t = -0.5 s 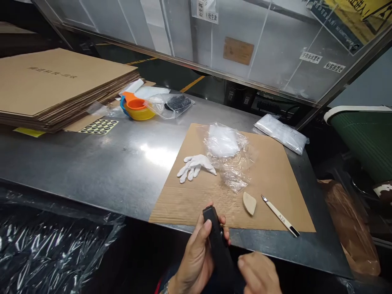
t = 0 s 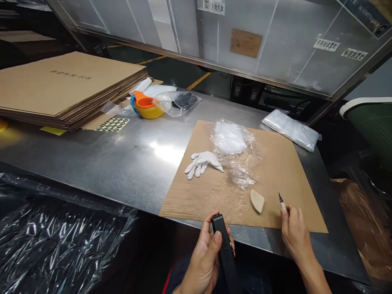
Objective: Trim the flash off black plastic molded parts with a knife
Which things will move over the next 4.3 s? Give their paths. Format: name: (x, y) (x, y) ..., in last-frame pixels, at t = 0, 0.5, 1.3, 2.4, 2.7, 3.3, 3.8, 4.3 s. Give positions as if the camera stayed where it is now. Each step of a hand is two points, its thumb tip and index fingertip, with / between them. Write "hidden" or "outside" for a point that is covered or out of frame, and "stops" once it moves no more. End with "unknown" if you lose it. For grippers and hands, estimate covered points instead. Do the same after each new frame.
cream-handled trimming knife: (285, 212) (242, 252) (239, 251) (240, 247) (239, 250) (236, 253) stops
left hand: (221, 227)/(218, 211) (218, 232)/(212, 216) (218, 233)/(209, 218) (216, 233)/(207, 218) stops
right hand: (281, 212)/(280, 211) (245, 261)/(238, 246) (241, 259)/(236, 243) (243, 254)/(235, 244) (240, 258)/(234, 245) (240, 260)/(233, 247) stops

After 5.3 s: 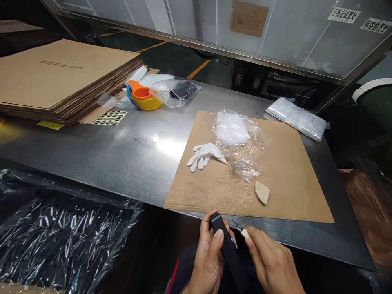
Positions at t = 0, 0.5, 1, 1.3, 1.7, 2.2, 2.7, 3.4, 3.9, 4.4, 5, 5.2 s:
black plastic molded housing: (229, 251) (230, 252) (231, 252) (229, 252) (229, 253) (231, 258) (233, 263) (236, 259) (238, 242) (253, 244) (252, 257) (253, 267)
cream-handled trimming knife: (247, 236) (243, 242) (243, 241) (248, 230) (251, 237) (249, 236) (255, 233) (288, 197) (293, 202) stops
left hand: (222, 229)/(216, 213) (222, 230)/(215, 214) (223, 231)/(217, 214) (222, 230)/(218, 215) (223, 231)/(219, 216) (228, 237)/(228, 219) (231, 240)/(233, 223) (233, 236)/(228, 223) (227, 228)/(219, 221) (233, 252)/(231, 232) (237, 281)/(240, 252) outside/(247, 259)
right hand: (252, 240)/(244, 233) (247, 248)/(238, 238) (246, 247)/(238, 236) (251, 234)/(244, 228) (246, 240)/(239, 237) (237, 239)/(238, 249) (239, 230)/(240, 244) (287, 198)/(286, 193) (257, 270)/(252, 231) (283, 248)/(264, 239) (278, 247)/(261, 242) (276, 250)/(259, 247)

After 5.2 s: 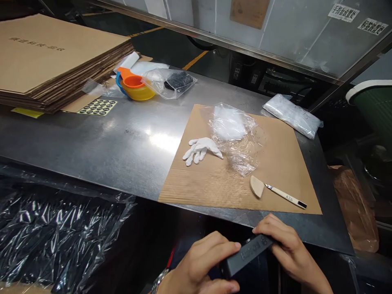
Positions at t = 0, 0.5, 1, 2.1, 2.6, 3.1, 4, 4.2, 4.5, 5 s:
black plastic molded housing: (247, 255) (248, 261) (245, 275) (243, 293) (247, 292) (244, 283) (249, 260) (250, 260) (248, 259) (245, 255)
left hand: (238, 290)/(242, 248) outside/(233, 272) (236, 282)/(242, 272) outside/(234, 288) (227, 293)/(233, 291) (245, 281)/(228, 290) (236, 254)/(237, 261) (235, 255)/(237, 260) (236, 261)/(235, 259) (227, 248)/(234, 258)
right hand: (269, 239)/(254, 237) (267, 242)/(251, 242) (261, 245)/(247, 253) (254, 253)/(242, 266) (256, 252)/(246, 267) (254, 250)/(245, 262) (265, 239)/(253, 242) (266, 239)/(253, 242) (266, 239)/(253, 242) (266, 237)/(250, 239)

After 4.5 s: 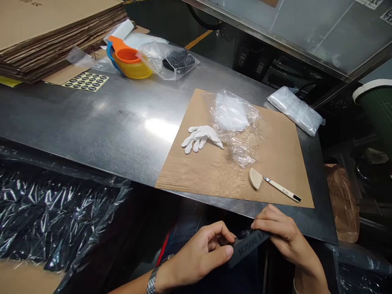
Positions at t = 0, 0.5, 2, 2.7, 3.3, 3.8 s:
black plastic molded housing: (246, 246) (243, 242) (236, 236) (235, 220) (218, 196) (213, 191)
left hand: (235, 248)/(233, 246) (226, 236)/(232, 245) (227, 240)/(230, 238) (224, 247)/(231, 229) (215, 223)/(222, 214) (210, 216)/(213, 203)
right hand: (264, 229)/(251, 231) (264, 227)/(248, 228) (263, 227)/(248, 225) (256, 208)/(245, 203) (243, 188)/(233, 178) (238, 184)/(230, 178)

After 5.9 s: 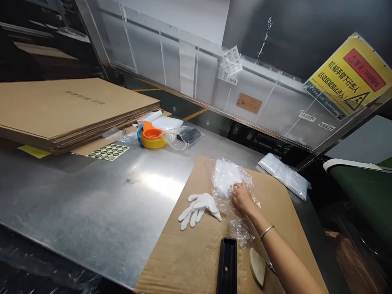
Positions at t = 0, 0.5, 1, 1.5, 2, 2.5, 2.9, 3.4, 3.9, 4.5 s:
black plastic molded housing: (228, 266) (228, 266) (228, 266) (228, 266) (228, 266) (228, 266) (228, 275) outside stops
small clear plastic bag: hidden hidden (233, 189) (241, 195) (241, 220) (231, 235) (205, 242) (204, 248) (195, 251) (211, 256)
right hand: (228, 192)/(229, 187) (228, 192)/(228, 188) (238, 189)/(237, 186) (248, 200)/(251, 205) (247, 221)/(248, 225) (241, 244)/(231, 247) (232, 291)/(235, 291) outside outside outside

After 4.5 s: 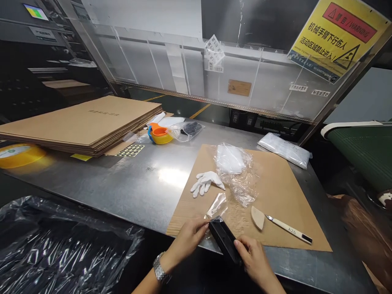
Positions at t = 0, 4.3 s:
right hand: (236, 238)/(238, 255) (268, 219)/(264, 207)

